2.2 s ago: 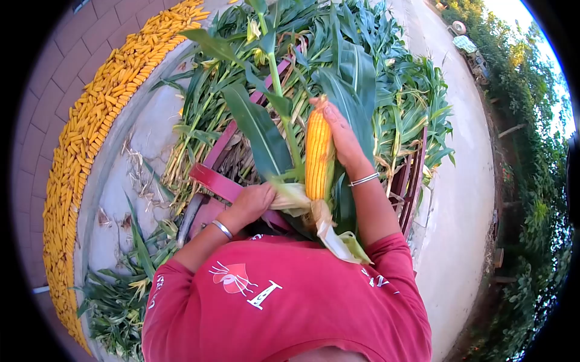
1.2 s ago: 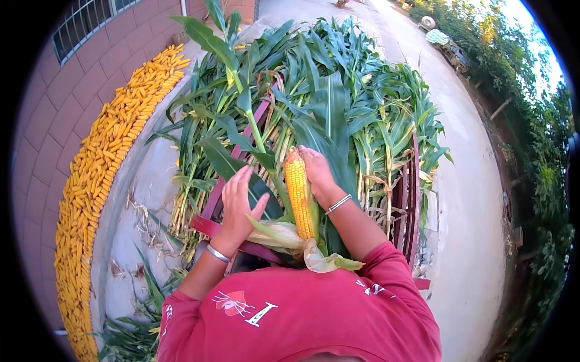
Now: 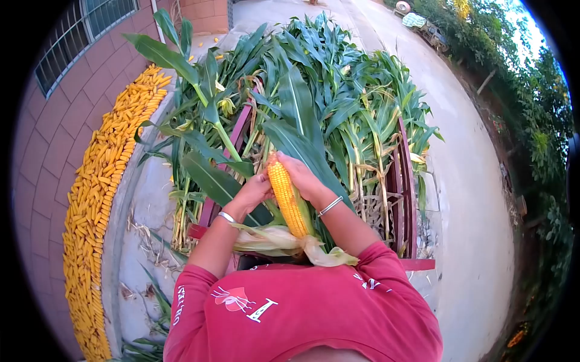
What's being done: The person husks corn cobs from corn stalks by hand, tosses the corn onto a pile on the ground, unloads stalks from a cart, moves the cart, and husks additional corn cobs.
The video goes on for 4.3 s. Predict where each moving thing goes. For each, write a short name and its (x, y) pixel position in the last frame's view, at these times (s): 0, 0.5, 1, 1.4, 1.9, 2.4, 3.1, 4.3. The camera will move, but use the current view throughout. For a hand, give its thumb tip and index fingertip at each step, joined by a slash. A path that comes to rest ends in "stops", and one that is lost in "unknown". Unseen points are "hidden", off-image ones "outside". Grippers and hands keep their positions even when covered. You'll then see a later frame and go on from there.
large yellow corn cob: (286, 197) (291, 198) (292, 199) (262, 168) (284, 177) (261, 166) (284, 178) (298, 171)
leafy corn stalk with open husk: (275, 213) (271, 222) (276, 222) (291, 220) (311, 232) (304, 229) (316, 234) (309, 237)
bunch of pale corn husks: (276, 240) (284, 246) (291, 246) (273, 225) (279, 226) (285, 221) (294, 215) (283, 225)
left hand: (278, 177)/(283, 176) (275, 183)/(275, 181) (287, 186)/(281, 177) (267, 143)/(264, 143) (283, 151)/(285, 154) (265, 155)/(261, 157) (281, 157)/(278, 157) (311, 158)/(302, 151)
right hand: (281, 154)/(270, 166) (288, 155)/(279, 165) (314, 162)/(306, 165) (298, 134)/(293, 144) (325, 186)/(323, 201) (277, 174)/(276, 184) (343, 214)/(342, 229) (296, 223)/(300, 207)

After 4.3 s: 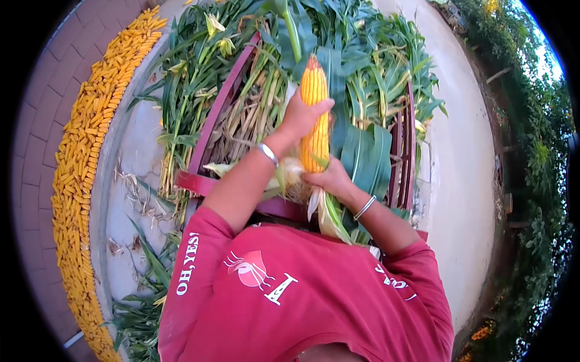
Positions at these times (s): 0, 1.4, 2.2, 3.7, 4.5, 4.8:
large yellow corn cob: (314, 116) (332, 153) (299, 155) (307, 128) (313, 118) (308, 116)
leafy corn stalk with open husk: (322, 195) (306, 195) stops
bunch of pale corn husks: (290, 176) (285, 115) (248, 60) (250, 47) (233, 37) (244, 34)
left hand: (332, 103)/(321, 94) (287, 160)/(278, 126) (273, 74)/(277, 90) (295, 60)/(303, 74) (267, 17)/(273, 37) (283, 32)/(290, 57)
right hand: (304, 176)/(309, 157) (345, 134)/(321, 127) (301, 185)/(292, 137) (319, 160)/(327, 128) (298, 142)/(311, 118) (313, 153)/(329, 119)

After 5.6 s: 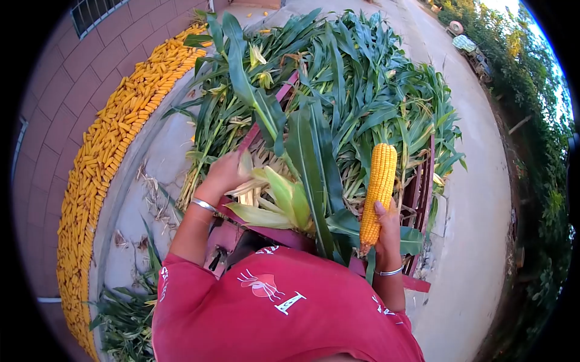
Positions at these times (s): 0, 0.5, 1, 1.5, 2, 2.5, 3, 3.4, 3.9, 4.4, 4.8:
large yellow corn cob: (378, 194) (301, 162) (97, 103) hidden hidden hidden hidden hidden hidden hidden hidden
leafy corn stalk with open husk: (313, 222) (313, 222) (313, 222) (313, 222) (295, 206) (312, 90) (307, 63) (326, 73) (324, 38) (246, 76) (250, 109)
left hand: (255, 176)/(246, 153) (297, 207)/(298, 186) (101, 135)/(107, 129) (238, 172)/(247, 170) (274, 205)/(280, 204) (367, 277)/(381, 258) (387, 231)/(390, 217) (381, 152)/(377, 144) (367, 102)/(353, 107) (206, 134)/(217, 137) (164, 205)/(165, 205)
right hand: (377, 201)/(377, 191) (352, 204)/(351, 188) (359, 247)/(358, 246) (365, 232)/(364, 223) (341, 229)/(343, 218) (325, 99)/(329, 84) (358, 74)/(353, 81) (387, 283)/(400, 267) (370, 196)/(376, 202) (234, 105)/(239, 117) (290, 193)/(293, 192)

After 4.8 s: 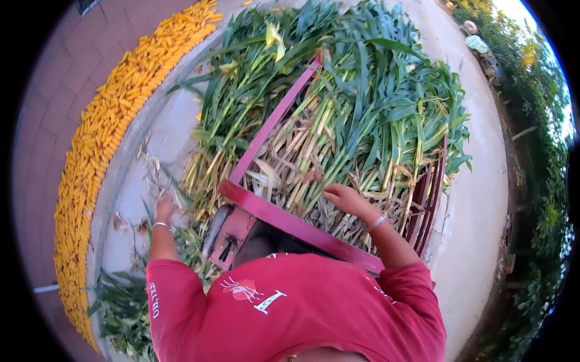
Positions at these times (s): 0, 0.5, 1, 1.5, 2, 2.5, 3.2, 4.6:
left hand: (172, 196)/(174, 195) (221, 202)/(222, 199) (250, 185)/(248, 184) (253, 187)/(250, 191) (235, 231)/(233, 227) (180, 350)/(178, 351) (185, 349)/(187, 352) (126, 264)/(126, 267)
right hand: (326, 195)/(328, 193) (295, 240)/(295, 210) (288, 237)/(289, 211) (289, 239)/(291, 217) (290, 241)/(290, 218) (221, 207)/(225, 186) (217, 206)/(227, 190) (218, 183)/(228, 180)

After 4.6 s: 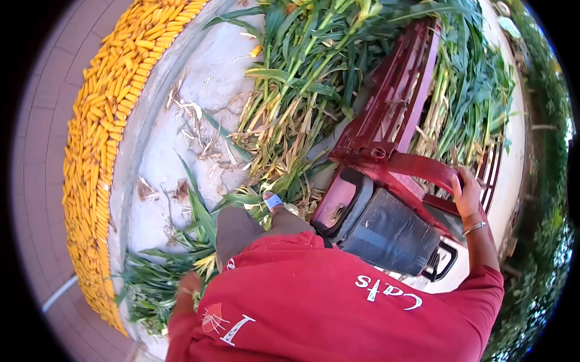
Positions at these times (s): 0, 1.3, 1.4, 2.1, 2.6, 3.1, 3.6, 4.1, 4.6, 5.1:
left hand: (197, 270)/(196, 274) (208, 112)/(208, 115) (211, 110)/(209, 115) (270, 88)/(267, 91) (251, 76)/(248, 78) (217, 86)/(216, 88) (181, 93)/(182, 95) (192, 79)/(191, 83) (179, 79)/(177, 83) (179, 50)/(177, 54)
right hand: (454, 174)/(457, 170) (475, 164)/(473, 171) (475, 167)/(472, 174) (477, 162)/(477, 166) (478, 166)/(479, 170) (465, 143)/(466, 148) (465, 151)/(463, 165) (466, 158)/(467, 171) (468, 161)/(470, 172) (295, 91)/(296, 87)

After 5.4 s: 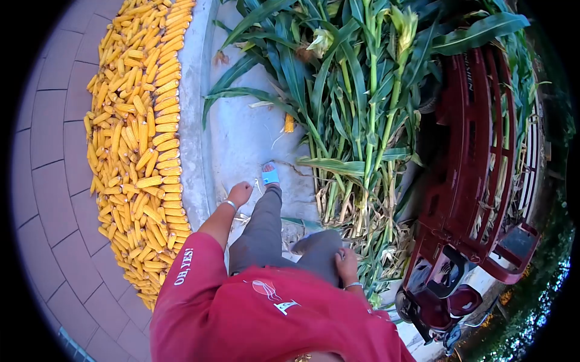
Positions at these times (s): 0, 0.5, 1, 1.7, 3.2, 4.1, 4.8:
small broken corn cob piece: (289, 123) (289, 123) (291, 121) (229, 130) hidden hidden hidden
green corn stalk with dry base: hidden hidden hidden hidden (524, 139) (524, 139) (507, 132)
left hand: (253, 187)/(251, 188) (289, 138)/(284, 136) (295, 128)/(287, 124) (221, 126)/(228, 126) (348, 102)/(345, 104) (534, 137)/(532, 135) (510, 137)/(509, 137)
right hand: (337, 254)/(342, 249) (306, 210)/(310, 205) (310, 219)/(313, 215) (307, 212)/(309, 213) (477, 244)/(484, 244) (506, 197)/(511, 199) (505, 198)/(511, 201)

